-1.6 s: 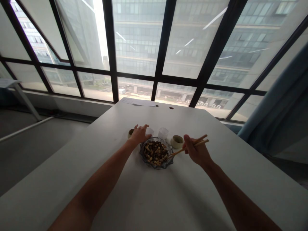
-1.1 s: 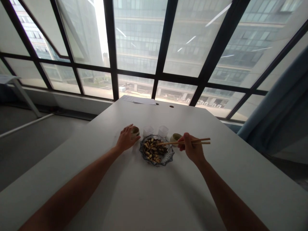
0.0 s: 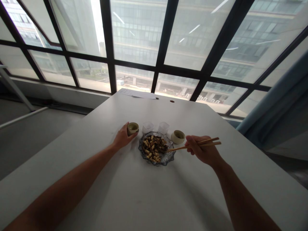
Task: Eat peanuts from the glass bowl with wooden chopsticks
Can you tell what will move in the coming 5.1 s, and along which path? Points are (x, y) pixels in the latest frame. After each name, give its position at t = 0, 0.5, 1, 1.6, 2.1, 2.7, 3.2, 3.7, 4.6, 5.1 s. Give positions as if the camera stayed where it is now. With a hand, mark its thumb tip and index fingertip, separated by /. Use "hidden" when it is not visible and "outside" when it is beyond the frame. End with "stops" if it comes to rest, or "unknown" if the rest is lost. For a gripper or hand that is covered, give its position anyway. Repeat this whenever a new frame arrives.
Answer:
pair of wooden chopsticks: (193, 146) (192, 146) (192, 145) (207, 135) (230, 135) (222, 138) (208, 135) (204, 137) (185, 145) (184, 146)
left hand: (136, 133)/(129, 122) (136, 133)/(130, 122) (136, 133)/(130, 122) (148, 132)/(143, 119) (181, 143)/(179, 125) (178, 142)/(185, 127) (179, 142)/(179, 126) (172, 132)/(172, 121) (135, 134)/(130, 123) (135, 134)/(130, 123)
right hand: (187, 137)/(186, 148) (182, 141)/(186, 151) (186, 138)/(185, 148) (218, 121)/(207, 134) (231, 121)/(219, 133) (220, 126)/(211, 137) (203, 128)/(202, 138) (198, 132)/(199, 141) (181, 139)/(179, 147) (178, 141)/(178, 150)

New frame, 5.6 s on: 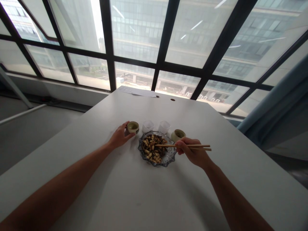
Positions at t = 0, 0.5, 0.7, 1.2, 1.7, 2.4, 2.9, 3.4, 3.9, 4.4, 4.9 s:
pair of wooden chopsticks: (183, 146) (189, 144) (210, 138) (202, 138) (190, 143) (190, 137) (191, 137) (194, 135) (194, 134) (198, 134) (200, 134)
small clear cup: (148, 127) (148, 127) (148, 127) (148, 127) (148, 127) (148, 127) (148, 127) (148, 127) (148, 127) (151, 121) (149, 124)
left hand: (134, 133)/(130, 122) (134, 133)/(130, 122) (134, 133)/(129, 122) (134, 133)/(130, 122) (134, 133)/(130, 122) (134, 133)/(130, 122) (135, 135)/(130, 123) (134, 134)/(129, 121) (143, 126)/(137, 114) (151, 125)/(155, 113) (161, 127)/(156, 115)
right hand: (177, 141)/(177, 150) (188, 135)/(184, 143) (208, 128)/(199, 135) (198, 130)/(196, 140) (187, 136)/(182, 144) (197, 126)/(192, 136) (199, 126)/(193, 136) (202, 126)/(197, 135) (203, 126)/(197, 134) (209, 126)/(197, 133) (210, 127)/(200, 133)

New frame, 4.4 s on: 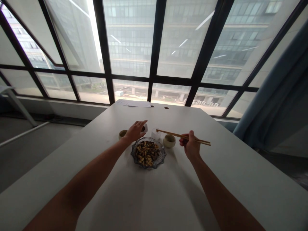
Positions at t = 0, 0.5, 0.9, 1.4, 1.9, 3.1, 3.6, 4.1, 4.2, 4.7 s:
pair of wooden chopsticks: (184, 137) (187, 137) (187, 139) (186, 139) (174, 143) (174, 146) (179, 143) (181, 139) (179, 139) (181, 140)
small clear cup: (143, 128) (141, 131) (140, 133) stops
left hand: (144, 133)/(147, 121) (154, 134)/(149, 123) (159, 135)/(162, 123) (158, 137)/(156, 127) (138, 142)/(138, 140) (134, 148)/(135, 147) (134, 148)/(135, 147) (134, 148)/(134, 147) (134, 148)/(134, 147) (129, 142)/(127, 133)
right hand: (192, 129)/(184, 136) (195, 130)/(187, 136) (194, 133)/(184, 138) (192, 128)/(182, 139) (172, 136)/(170, 143) (170, 137)/(171, 147) (177, 131)/(177, 143) (188, 126)/(182, 138) (189, 126)/(183, 137) (188, 130)/(180, 139)

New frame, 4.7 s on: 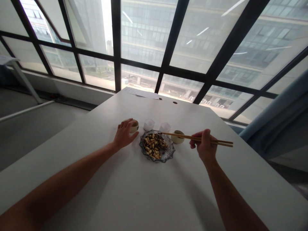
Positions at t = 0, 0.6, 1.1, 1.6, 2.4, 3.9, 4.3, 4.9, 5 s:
pair of wooden chopsticks: (196, 139) (196, 135) (197, 136) (175, 141) (183, 141) (183, 143) (186, 143) (188, 145) (184, 146)
small clear cup: (149, 126) (149, 126) (150, 123) (158, 124) (149, 125) stops
left hand: (137, 132)/(136, 123) (133, 131)/(132, 117) (151, 126)/(148, 113) (157, 130)/(160, 116) (148, 125)/(146, 117) (136, 132)/(131, 120) stops
right hand: (208, 129)/(193, 137) (211, 126)/(199, 134) (214, 128)/(198, 134) (172, 141)/(169, 142) (181, 134)/(177, 141) (184, 135)/(178, 141) (196, 135)/(188, 142) (196, 138)/(185, 143) (185, 139)/(179, 144)

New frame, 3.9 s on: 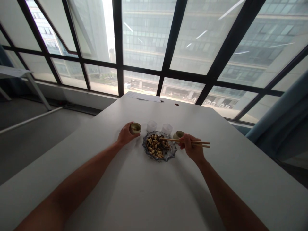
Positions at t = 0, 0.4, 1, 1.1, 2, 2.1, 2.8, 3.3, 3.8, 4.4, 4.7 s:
pair of wooden chopsticks: (184, 142) (188, 143) (189, 144) (185, 145) (181, 147) (181, 146) (181, 145) (179, 147) (184, 142) (187, 141) (190, 143)
left hand: (139, 134)/(134, 122) (138, 135)/(135, 124) (138, 135)/(135, 123) (138, 135)/(135, 123) (138, 135)/(134, 123) (138, 135)/(134, 123) (138, 135)/(134, 123) (138, 135)/(136, 123) (138, 136)/(136, 124) (145, 129)/(139, 118) (154, 128)/(151, 117)
right hand: (185, 134)/(180, 141) (197, 134)/(189, 142) (196, 137)/(186, 143) (186, 139)/(181, 144) (181, 142)/(177, 147) (182, 140)/(177, 144) (180, 141)/(176, 144) (177, 142)/(175, 148) (191, 135)/(185, 141) (196, 135)/(187, 140) (196, 137)/(188, 140)

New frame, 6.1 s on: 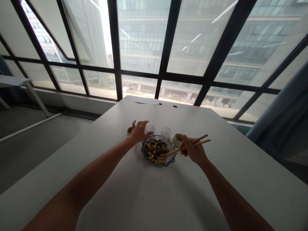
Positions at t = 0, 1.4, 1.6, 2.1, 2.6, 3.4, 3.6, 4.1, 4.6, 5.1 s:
pair of wooden chopsticks: (185, 148) (190, 150) (181, 148) (180, 147) (183, 147) (176, 150) (177, 149) (186, 141) (189, 139) (192, 135)
left hand: (152, 132)/(149, 123) (136, 138)/(131, 126) stops
right hand: (182, 136)/(180, 148) (183, 139)/(186, 151) (175, 141)/(178, 151) (175, 140)/(177, 149) (176, 140)/(177, 149) (169, 145)/(171, 153) (171, 144)/(173, 153) (187, 132)/(185, 140) (190, 131)/(185, 139) (196, 126)/(191, 134)

